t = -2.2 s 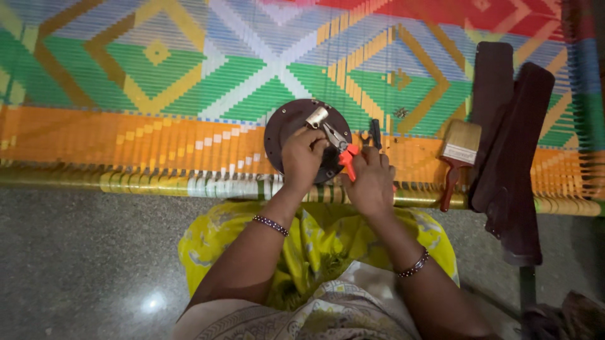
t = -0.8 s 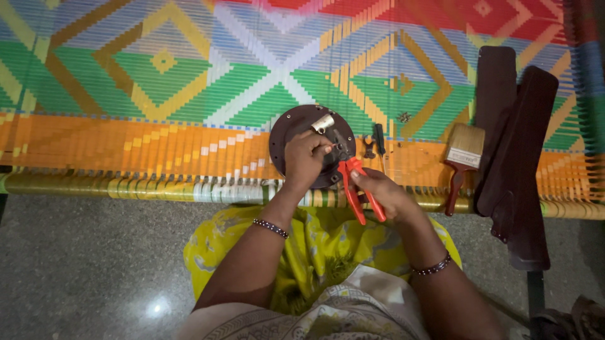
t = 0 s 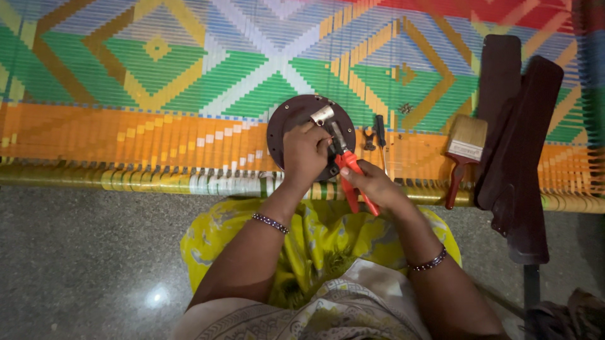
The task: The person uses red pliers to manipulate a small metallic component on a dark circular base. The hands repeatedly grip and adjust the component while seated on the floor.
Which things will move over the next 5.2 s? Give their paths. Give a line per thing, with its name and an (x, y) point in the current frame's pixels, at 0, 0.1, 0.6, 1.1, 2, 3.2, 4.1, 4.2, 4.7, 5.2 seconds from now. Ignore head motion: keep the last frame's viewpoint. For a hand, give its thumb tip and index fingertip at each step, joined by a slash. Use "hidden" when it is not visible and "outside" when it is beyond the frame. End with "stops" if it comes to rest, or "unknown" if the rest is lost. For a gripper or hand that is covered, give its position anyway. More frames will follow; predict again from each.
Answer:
right hand: (343, 170)/(344, 175) (343, 171)/(347, 180) (339, 170)/(347, 176) (326, 170)/(345, 166) (340, 161)/(343, 172) (356, 156)/(338, 171) (332, 169)/(352, 162) (333, 171)/(345, 168) (349, 161)/(345, 165) (343, 162)/(348, 173)

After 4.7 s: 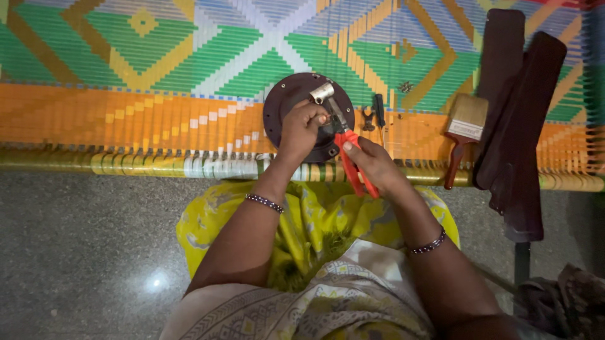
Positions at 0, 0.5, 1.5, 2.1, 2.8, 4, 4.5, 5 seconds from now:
red-handled pliers: (347, 145) (346, 145) (344, 137) (344, 140) (344, 140) (341, 135) (341, 132) (340, 140)
right hand: (349, 144)/(344, 148) (344, 144)/(348, 156) (328, 148)/(347, 146) (348, 134)/(338, 151) (347, 137)/(337, 148) (326, 145)/(340, 142) (327, 141)/(344, 141) (340, 133)/(333, 147)

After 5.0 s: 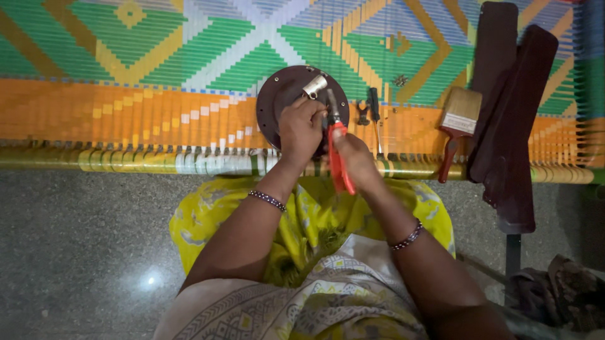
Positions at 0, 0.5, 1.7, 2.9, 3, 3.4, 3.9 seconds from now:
right hand: (337, 130)/(330, 144) (348, 127)/(329, 138) (355, 131)/(337, 142) (343, 134)/(336, 143) (342, 134)/(336, 142) (342, 134)/(337, 144) (335, 135)/(340, 148)

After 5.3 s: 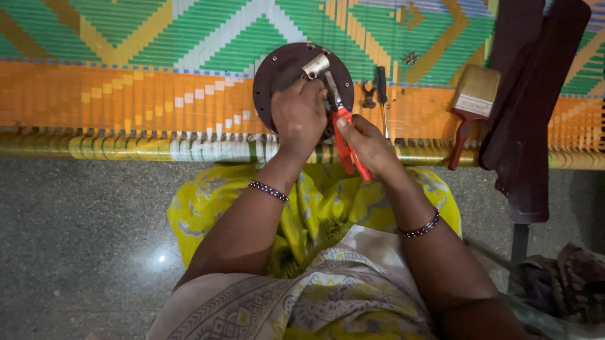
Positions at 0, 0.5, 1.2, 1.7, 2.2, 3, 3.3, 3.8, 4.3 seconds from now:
right hand: (341, 120)/(339, 133) (345, 115)/(332, 130) (349, 114)/(330, 128) (347, 115)/(330, 130) (341, 116)/(331, 135) (355, 109)/(328, 123) (331, 121)/(340, 133) (349, 112)/(331, 126) (331, 125)/(349, 121)

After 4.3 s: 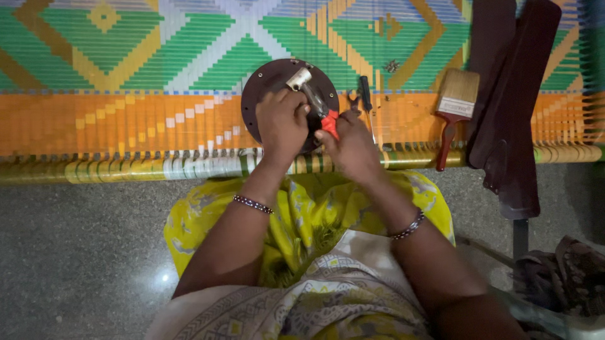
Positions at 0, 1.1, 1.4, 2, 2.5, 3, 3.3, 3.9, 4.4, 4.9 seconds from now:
right hand: (316, 133)/(334, 128) (322, 132)/(342, 118) (319, 132)/(333, 127) (335, 124)/(326, 144) (333, 122)/(328, 142) (331, 126)/(328, 142) (330, 126)/(327, 144) (325, 124)/(327, 143) (312, 129)/(328, 129) (317, 133)/(336, 129)

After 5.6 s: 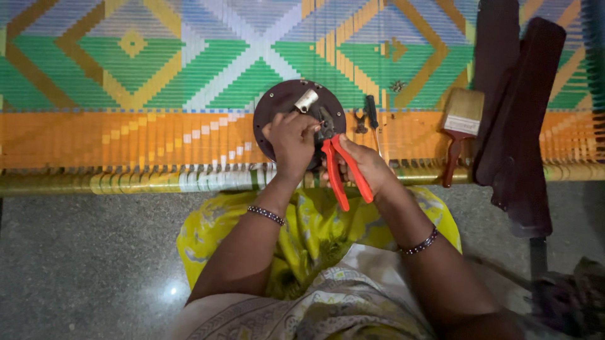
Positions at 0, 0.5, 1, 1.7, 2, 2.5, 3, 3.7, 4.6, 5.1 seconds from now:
red-handled pliers: (334, 150) (336, 134) (335, 152) (335, 150) (337, 146) (337, 141) (346, 138) (340, 146) stops
right hand: (345, 137)/(329, 153) (329, 152)/(346, 142) (347, 139)/(329, 153) (339, 140)/(328, 155) (335, 140)/(331, 153) (327, 151)/(342, 153) (359, 130)/(338, 138) (343, 138)/(334, 152) (337, 142)/(332, 156) (336, 139)/(334, 158)

